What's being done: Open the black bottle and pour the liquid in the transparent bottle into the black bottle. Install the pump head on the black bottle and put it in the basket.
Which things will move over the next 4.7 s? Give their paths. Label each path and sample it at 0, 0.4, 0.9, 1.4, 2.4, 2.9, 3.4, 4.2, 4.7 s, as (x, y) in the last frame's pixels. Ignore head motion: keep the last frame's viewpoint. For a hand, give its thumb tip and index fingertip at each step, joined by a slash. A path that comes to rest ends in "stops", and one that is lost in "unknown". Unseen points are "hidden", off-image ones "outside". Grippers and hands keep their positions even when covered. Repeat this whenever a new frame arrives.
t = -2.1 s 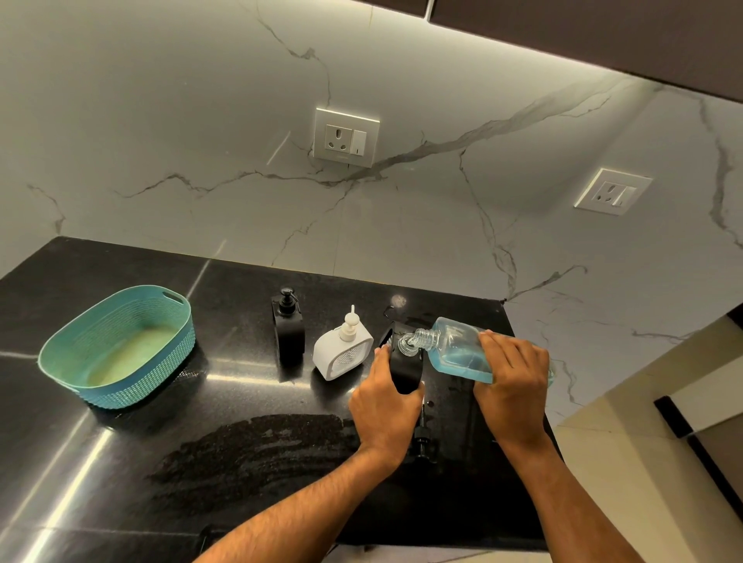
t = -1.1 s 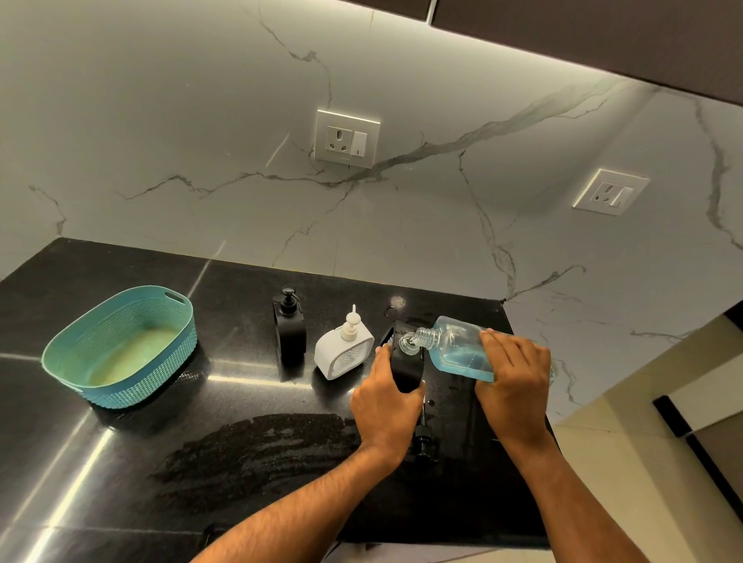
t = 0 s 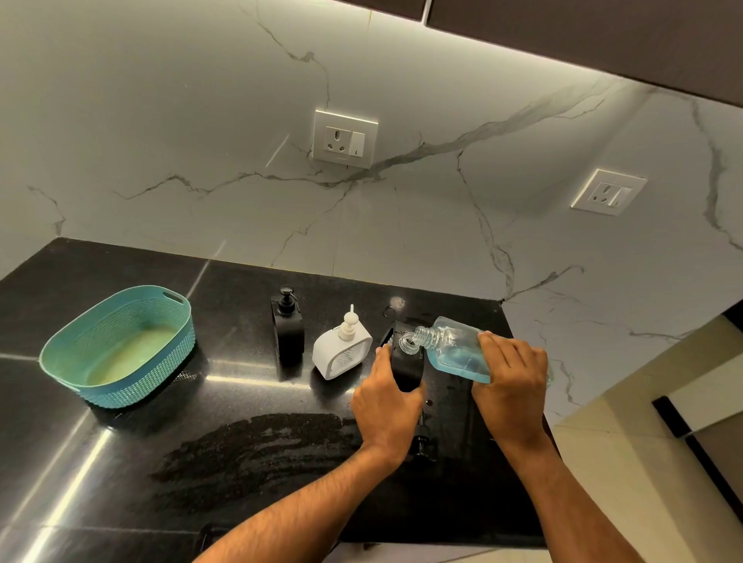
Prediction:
black dispenser bottle: (404, 360) (404, 359) (404, 355) (409, 354) (399, 363) (399, 371) (396, 378) (393, 400) (387, 410)
black pump head: (424, 443) (424, 443) (424, 443) (424, 443) (424, 443) (424, 443) (424, 443) (424, 443) (431, 424)
left hand: (426, 375)/(389, 342) (425, 376)/(393, 344) (421, 369)/(401, 340) (415, 367)/(403, 346) (397, 375)/(390, 350) (398, 379)/(389, 357) (394, 387)/(388, 362) (390, 412)/(386, 385) (385, 423)/(381, 394)
right hand: (469, 377)/(486, 338) (466, 382)/(482, 342) (453, 374)/(474, 342) (461, 369)/(481, 337) (453, 359)/(464, 333) (455, 364)/(464, 337) (458, 365)/(469, 333) (424, 426)/(438, 418) (423, 431)/(438, 421)

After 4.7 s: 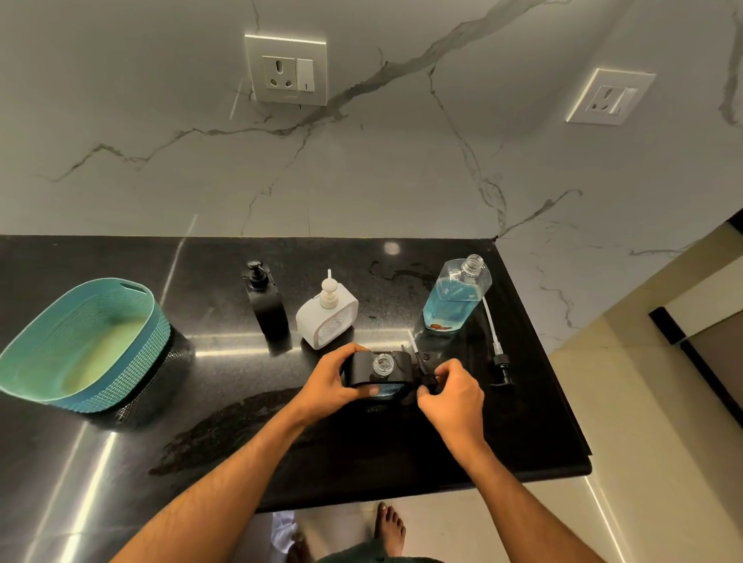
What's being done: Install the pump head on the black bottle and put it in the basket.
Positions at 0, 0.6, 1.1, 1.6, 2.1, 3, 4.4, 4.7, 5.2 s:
black dispenser bottle: (381, 375) (378, 377) (367, 375) (362, 373) (365, 374) (362, 373) (352, 376) (294, 363) (127, 324)
black pump head: (428, 381) (433, 354) (393, 352) (384, 355) (381, 358) (383, 358) (352, 357) (291, 340) (115, 282)
left hand: (379, 388)/(372, 359) (378, 390)/(372, 360) (378, 391)/(375, 356) (384, 388)/(376, 355) (383, 386)/(377, 357) (384, 387)/(378, 358) (344, 372)/(345, 352) (275, 356)/(275, 332) (78, 301)/(100, 282)
right hand: (421, 389)/(436, 378) (418, 365)/(422, 343) (385, 365)/(384, 340) (366, 370)/(385, 354) (368, 383)/(397, 314) (376, 377)/(380, 359) (366, 394)/(371, 354) (310, 380)/(315, 338) (149, 332)/(155, 291)

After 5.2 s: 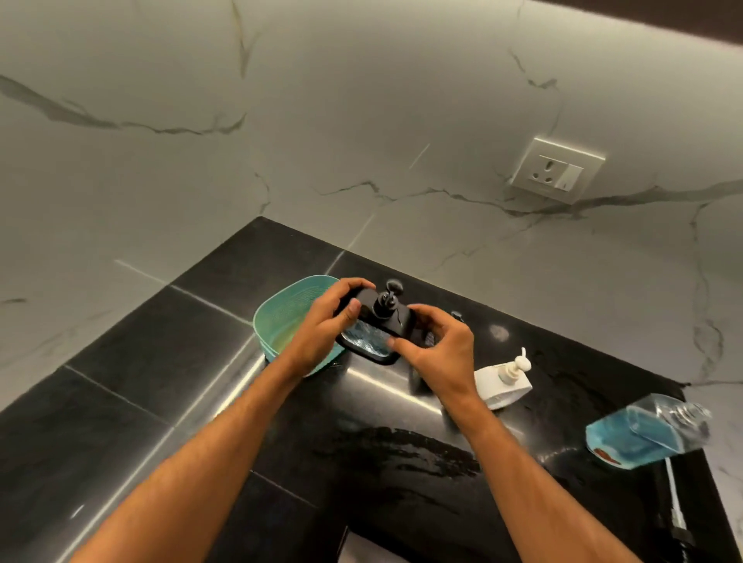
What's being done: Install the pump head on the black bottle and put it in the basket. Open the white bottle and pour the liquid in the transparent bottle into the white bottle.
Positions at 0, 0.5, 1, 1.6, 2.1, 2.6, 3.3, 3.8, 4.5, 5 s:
black dispenser bottle: (374, 327) (337, 292) (332, 302) (335, 304) (339, 304) stops
black pump head: (390, 295) (339, 267) (331, 282) (333, 284) (338, 283) stops
white dispenser bottle: (502, 388) (502, 388) (502, 388) (502, 388) (502, 388) (502, 388) (502, 388) (502, 388) (501, 388) (512, 409)
white pump head: (517, 367) (517, 367) (517, 367) (517, 367) (517, 367) (517, 367) (517, 367) (517, 367) (511, 366) (523, 388)
left hand: (363, 299)/(371, 288) (320, 259)/(333, 257) (314, 277)/(320, 284) (317, 284)/(320, 280) (326, 283)/(320, 287) (328, 283)/(324, 285) (342, 301)/(337, 294) (484, 379)/(469, 357) (508, 403)/(496, 372) (506, 417)/(504, 387)
right hand: (388, 341)/(404, 311) (337, 306)/(356, 286) (325, 317)/(347, 301) (329, 315)/(349, 306) (340, 313)/(356, 305) (336, 315)/(360, 299) (375, 335)/(401, 314) (493, 416)/(518, 395) (509, 400)/(519, 358) (522, 421)/(538, 392)

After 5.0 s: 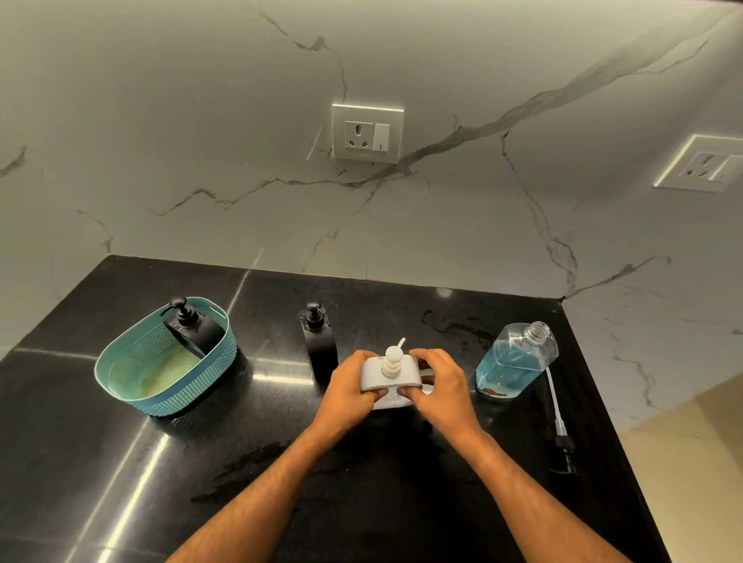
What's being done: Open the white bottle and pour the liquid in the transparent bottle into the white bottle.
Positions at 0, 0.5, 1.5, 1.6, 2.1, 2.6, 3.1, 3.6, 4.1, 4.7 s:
white dispenser bottle: (390, 381) (393, 420) (374, 428) (373, 427) (373, 429) (381, 428) (382, 410) (375, 405) stops
white pump head: (394, 358) (399, 401) (392, 413) (390, 413) (388, 414) (397, 402) (430, 395) (449, 415) (436, 444) (435, 446)
left hand: (386, 391)/(378, 362) (398, 435)/(384, 402) (394, 445)/(377, 415) (391, 447)/(376, 415) (394, 446)/(378, 414) (393, 447)/(375, 409) (388, 429)/(370, 398) (380, 419)/(361, 390) stops
right hand: (400, 390)/(410, 356) (401, 429)/(414, 396) (375, 425)/(390, 408) (381, 433)/(387, 409) (363, 432)/(383, 397) (387, 416)/(388, 389) (413, 408)/(417, 382) (435, 429)/(446, 410) (423, 454)/(441, 449) (417, 453)/(436, 442)

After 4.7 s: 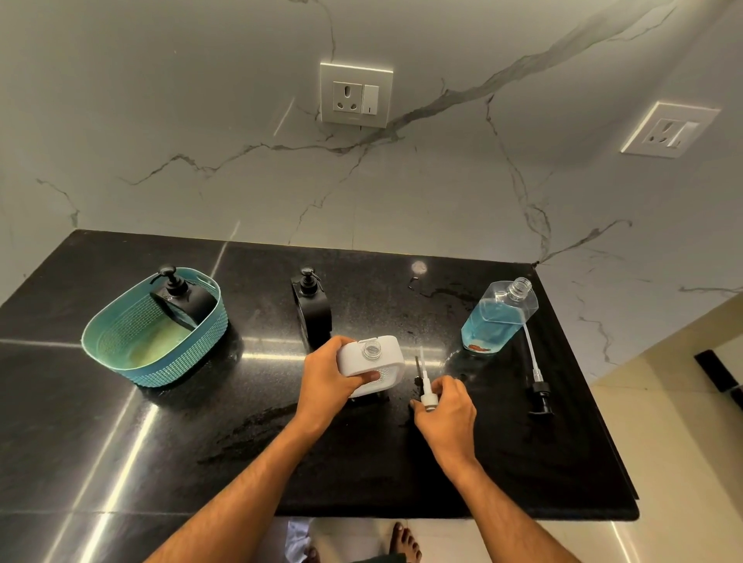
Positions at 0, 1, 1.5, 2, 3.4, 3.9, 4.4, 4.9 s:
transparent bottle of blue liquid: (498, 317) (498, 317) (498, 317) (507, 313) (514, 308) (475, 313) (451, 319) (458, 323)
white dispenser bottle: (373, 364) (390, 355) (395, 335) (402, 320) (398, 317) (397, 320) (390, 319) (389, 318)
left hand: (377, 377)/(359, 351) (397, 366)/(377, 343) (407, 344)/(379, 336) (415, 326)/(393, 310) (415, 327)/(395, 313) (410, 332)/(386, 311) (408, 331)/(380, 305) (413, 322)/(387, 305)
right hand: (411, 406)/(430, 394) (435, 386)/(456, 376) (497, 344)/(538, 321) (483, 337)/(505, 307) (480, 327)/(506, 307) (460, 330)/(487, 303) (447, 343)/(471, 302) (453, 345)/(468, 301)

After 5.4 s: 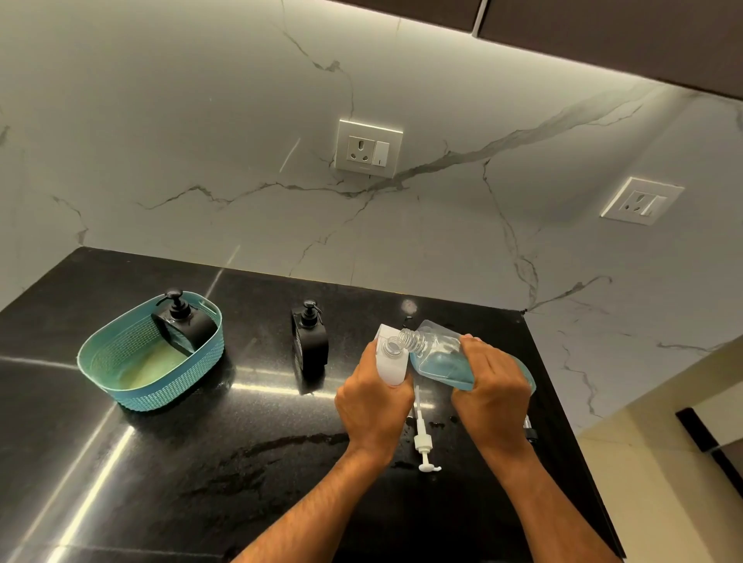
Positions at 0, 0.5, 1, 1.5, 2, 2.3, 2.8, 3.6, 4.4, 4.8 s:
transparent bottle of blue liquid: (462, 361) (468, 359) (471, 356) (471, 353) (471, 350) stops
right hand: (447, 381)/(468, 341) (448, 379)/(470, 338) (452, 379)/(473, 336) (453, 375)/(471, 333) (454, 373)/(473, 330) (453, 373)/(473, 329) (454, 373)/(474, 329) (455, 372)/(472, 329) stops

